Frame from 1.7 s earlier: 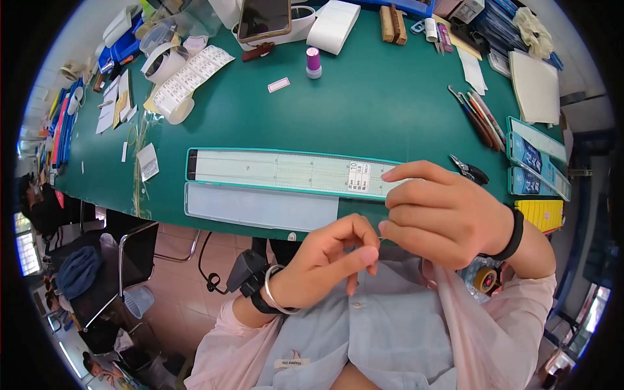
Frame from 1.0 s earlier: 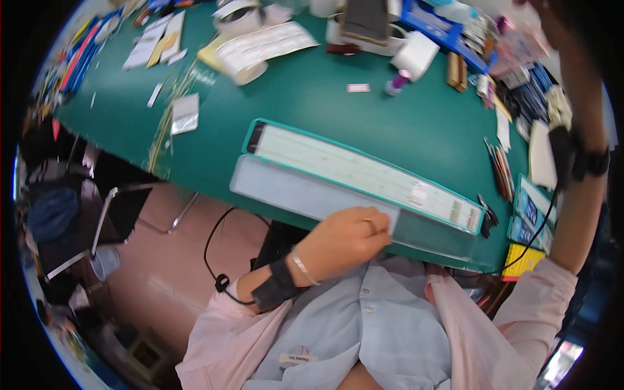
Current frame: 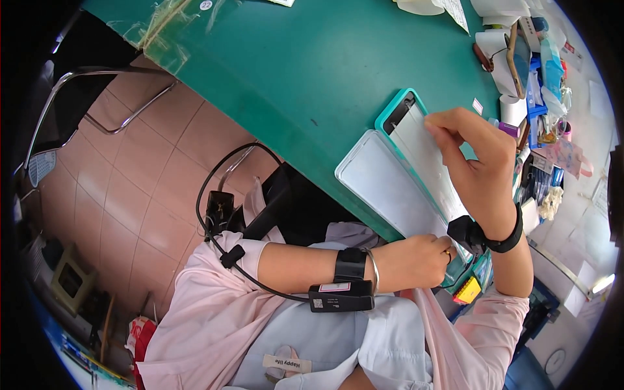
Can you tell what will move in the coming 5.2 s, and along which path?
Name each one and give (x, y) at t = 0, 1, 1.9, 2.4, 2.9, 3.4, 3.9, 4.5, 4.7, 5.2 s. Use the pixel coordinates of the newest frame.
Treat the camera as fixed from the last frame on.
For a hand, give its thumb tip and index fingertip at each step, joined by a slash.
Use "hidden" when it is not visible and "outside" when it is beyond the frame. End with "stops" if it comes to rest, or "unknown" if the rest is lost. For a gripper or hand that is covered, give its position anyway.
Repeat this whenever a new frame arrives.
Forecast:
black-handled pliers: (475, 252) (475, 252) (475, 252) (475, 252) (475, 252) (494, 254) (498, 251) (497, 246) (494, 244) (493, 241)
thin fishing line with hooks: (439, 185) (444, 198) (466, 217) (476, 225) (479, 227) (476, 227) (487, 231) (477, 230) (488, 227) (479, 226)
left hand: (424, 269)/(425, 260) (418, 276)/(422, 262) (445, 208)/(446, 181) (471, 224)/(476, 224) (475, 223)/(481, 223) (472, 223)/(475, 221) (484, 226)/(489, 222) (471, 229)/(478, 226) (482, 225)/(489, 223) (473, 223)/(475, 221)
right hand: (438, 127)/(439, 127) (457, 176)/(460, 176) (480, 246)/(502, 239) (443, 271)/(460, 267) (459, 264)/(482, 257) (480, 260)/(502, 255) (486, 255)/(499, 255) (487, 261)/(491, 244) (485, 255)/(488, 240) (493, 251)/(485, 232)

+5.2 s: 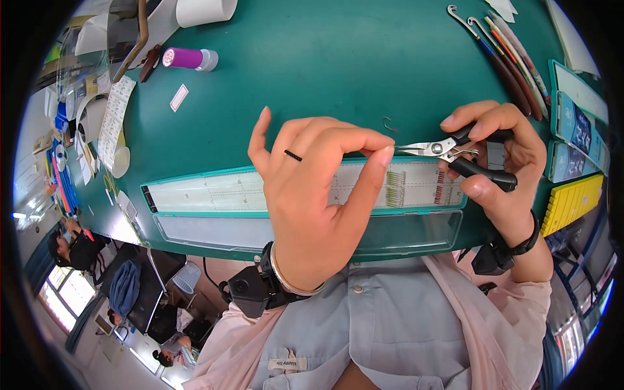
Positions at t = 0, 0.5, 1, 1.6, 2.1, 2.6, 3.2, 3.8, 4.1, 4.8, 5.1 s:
black-handled pliers: (460, 153) (458, 154) (465, 159) (450, 177) (450, 177) (445, 177) (447, 178) (450, 179) (449, 178) (461, 173) (512, 174)
thin fishing line with hooks: (397, 147) (398, 149) (392, 151) (398, 161) (399, 164) (401, 164) (402, 163) (403, 163) (402, 164) (400, 154) (411, 155)
left hand: (380, 151)/(374, 148) (379, 156)/(373, 153) (380, 178)/(370, 153) (381, 258)/(375, 185) (384, 254)/(376, 183) (377, 246)/(370, 180) (377, 244)/(372, 178) (374, 241)/(377, 181) (373, 238)/(377, 182) (378, 235)/(367, 169) (401, 169)/(392, 113)
right hand: (467, 186)/(471, 122) (472, 195)/(468, 118) (472, 193)/(476, 134) (458, 205)/(475, 178) (463, 201)/(479, 182) (456, 202)/(474, 181) (455, 204)/(477, 181) (462, 204)/(483, 186) (461, 201)/(481, 185) (469, 198)/(492, 168) (522, 195)/(533, 151)

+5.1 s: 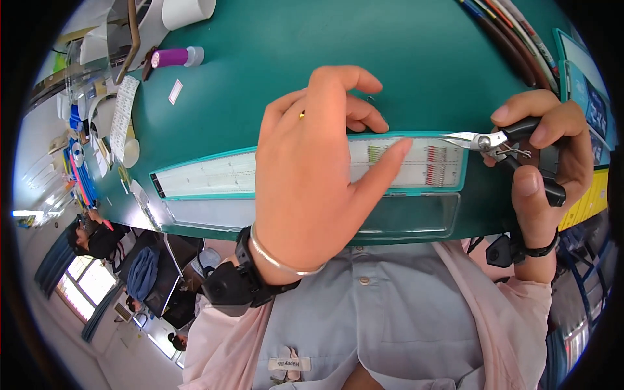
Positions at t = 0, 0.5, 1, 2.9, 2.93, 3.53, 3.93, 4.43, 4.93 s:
black-handled pliers: (504, 147) (504, 138) (493, 138) (496, 165) stops
thin fishing line with hooks: (399, 132) (419, 133) (419, 136) (443, 155) (443, 154) stops
left hand: (386, 147)/(366, 87) (398, 137)/(376, 107) (397, 134)/(377, 128) unknown
right hand: (521, 175)/(537, 124) (510, 140)/(530, 123) (501, 135)/(517, 124) (504, 177)/(521, 173) (504, 176)/(522, 174) (497, 176)/(522, 169) (501, 174)/(522, 172) (502, 176)/(525, 174) (500, 174)/(523, 169)

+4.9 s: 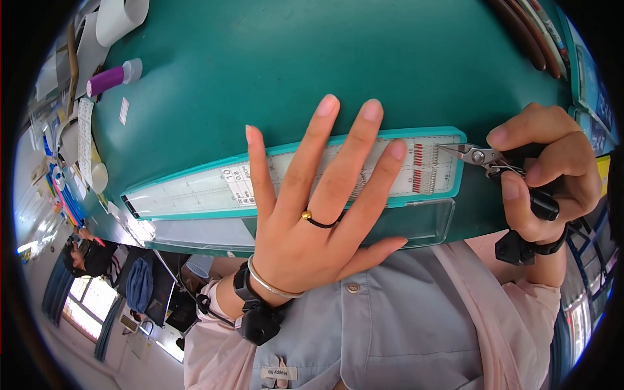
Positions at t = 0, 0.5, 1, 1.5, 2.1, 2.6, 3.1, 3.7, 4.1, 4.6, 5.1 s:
black-handled pliers: (497, 162) (451, 170) (432, 161) (441, 164) (505, 127) (472, 129) (497, 149) (442, 160) (439, 163) (442, 169) (435, 166)
left hand: (406, 239)/(385, 149) (354, 237)/(321, 157) (353, 231)/(327, 159) (356, 229)/(331, 158) (392, 233)/(347, 143) (391, 218)/(354, 135) (363, 258)/(343, 174) (371, 244)/(335, 157) (377, 242)/(342, 157) unknown
right hand: (504, 178)/(532, 174) (458, 187)/(497, 176) (441, 175)/(470, 173) (445, 182)/(480, 176) (476, 126)/(505, 120) (444, 125)/(481, 119) (497, 155)/(525, 148) (447, 182)/(492, 166) (442, 194)/(485, 170) (444, 202)/(487, 182) (439, 194)/(479, 176)

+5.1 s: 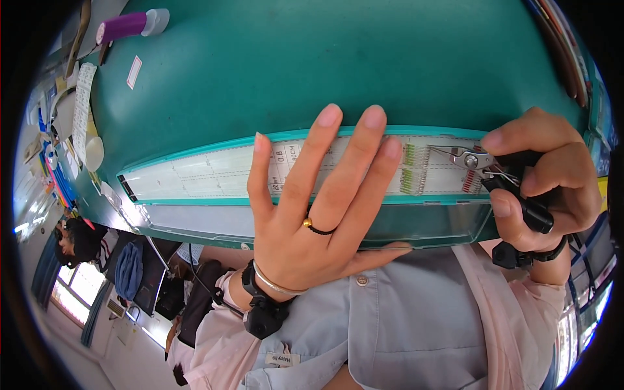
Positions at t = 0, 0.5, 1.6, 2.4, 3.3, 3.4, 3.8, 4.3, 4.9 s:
black-handled pliers: (490, 169) (486, 169) (541, 153) stops
thin clear fishing line: hidden hidden hidden hidden hidden hidden outside outside (385, 1)
left hand: (407, 238)/(386, 145) (400, 239)/(384, 144) (382, 210)/(385, 153) (386, 209)/(384, 150) outside/(554, 369) outside/(547, 360) (331, 256)/(372, 178) (270, 195)/(278, 111) (305, 222)/(309, 211)
right hand: (492, 196)/(530, 183) (488, 195)/(528, 180) (605, 201)/(607, 200) (608, 194)/(608, 193) unknown

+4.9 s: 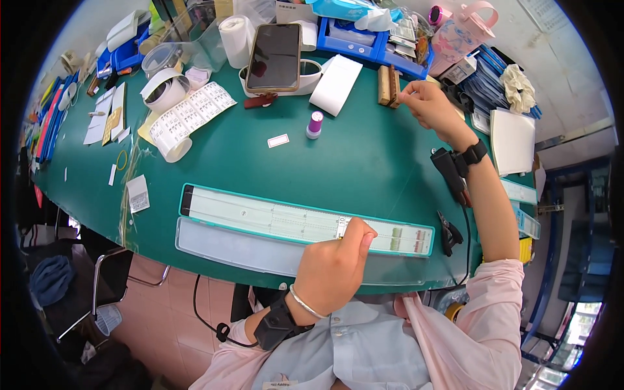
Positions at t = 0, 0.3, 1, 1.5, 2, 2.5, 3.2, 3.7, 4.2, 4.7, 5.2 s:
blue-handled hook tool: (446, 175) (446, 175) (446, 175) (446, 175) (446, 175) (446, 175) (446, 175) (454, 196) (415, 282) (403, 295) (402, 303)
left hand: (370, 236)/(366, 238) (366, 238)/(367, 239) (359, 240)/(362, 239) (362, 255)/(363, 257) (340, 295)/(359, 302) (359, 301)/(366, 280) (360, 308)/(364, 297) (369, 329)/(369, 306) (363, 323)/(359, 304) (370, 312)/(373, 297) (360, 298)/(371, 290)
right hand: (399, 96)/(403, 105) (401, 88)/(408, 96) (398, 73)/(402, 82) (396, 73)/(402, 80) (404, 96)/(409, 104) (457, 171)/(462, 168) (454, 187)/(456, 179) (458, 205)/(464, 194) (424, 284)/(426, 276) (405, 296)/(393, 301) (412, 296)/(391, 317)

